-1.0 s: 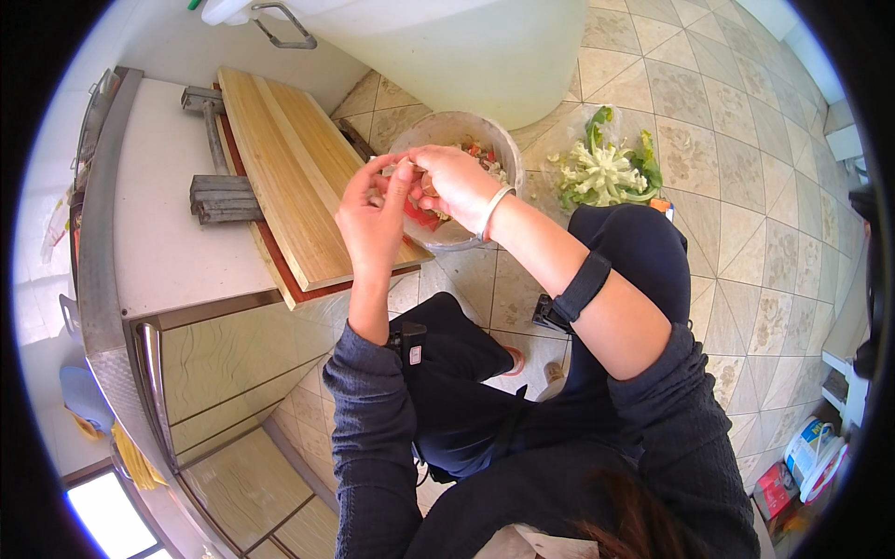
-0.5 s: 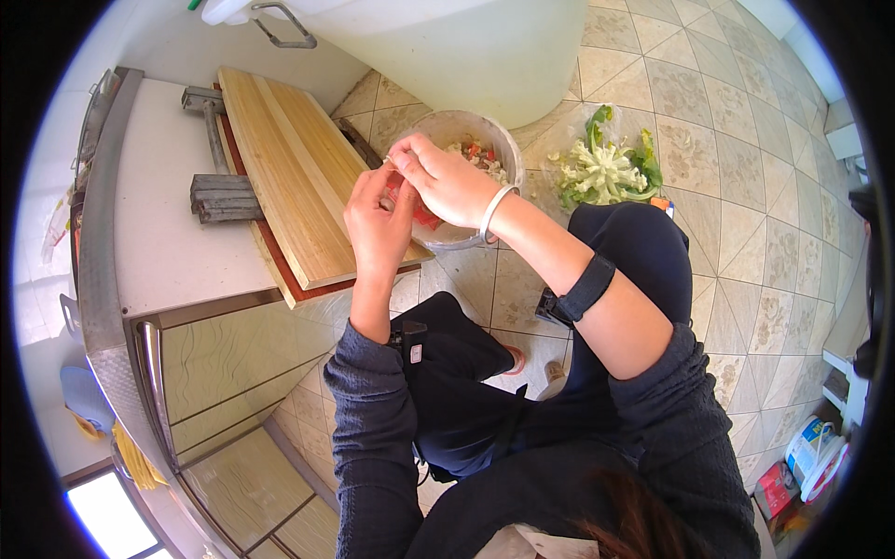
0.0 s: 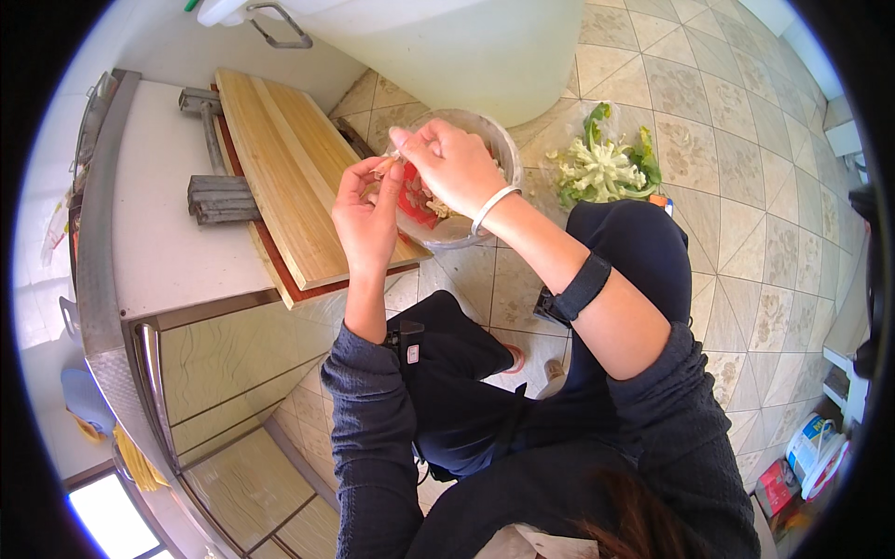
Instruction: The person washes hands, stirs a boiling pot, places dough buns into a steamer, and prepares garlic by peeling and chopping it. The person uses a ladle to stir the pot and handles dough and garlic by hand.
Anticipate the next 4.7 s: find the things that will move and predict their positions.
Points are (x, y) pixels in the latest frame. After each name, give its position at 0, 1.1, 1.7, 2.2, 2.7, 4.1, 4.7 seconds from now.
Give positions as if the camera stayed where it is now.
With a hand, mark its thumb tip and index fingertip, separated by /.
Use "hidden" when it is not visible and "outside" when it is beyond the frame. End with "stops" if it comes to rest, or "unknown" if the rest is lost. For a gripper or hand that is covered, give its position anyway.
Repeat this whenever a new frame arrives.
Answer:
garlic clove: (387, 162) (348, 162) (373, 176) (389, 186) (380, 183) hidden hidden
handful of garlic cloves: hidden (429, 150) (434, 170) (441, 170) hidden hidden hidden
left hand: (396, 171)/(386, 158) (348, 166)/(347, 159) (398, 172)/(390, 156) (358, 161)/(379, 156) (373, 187)/(376, 155) (367, 171)/(379, 160) (369, 177)/(367, 167)
right hand: (395, 143)/(416, 156) (404, 141)/(409, 152) (435, 119)/(396, 142) (419, 132)/(410, 140) (388, 189)/(389, 179) (398, 158)/(402, 158) (389, 166)/(402, 171)

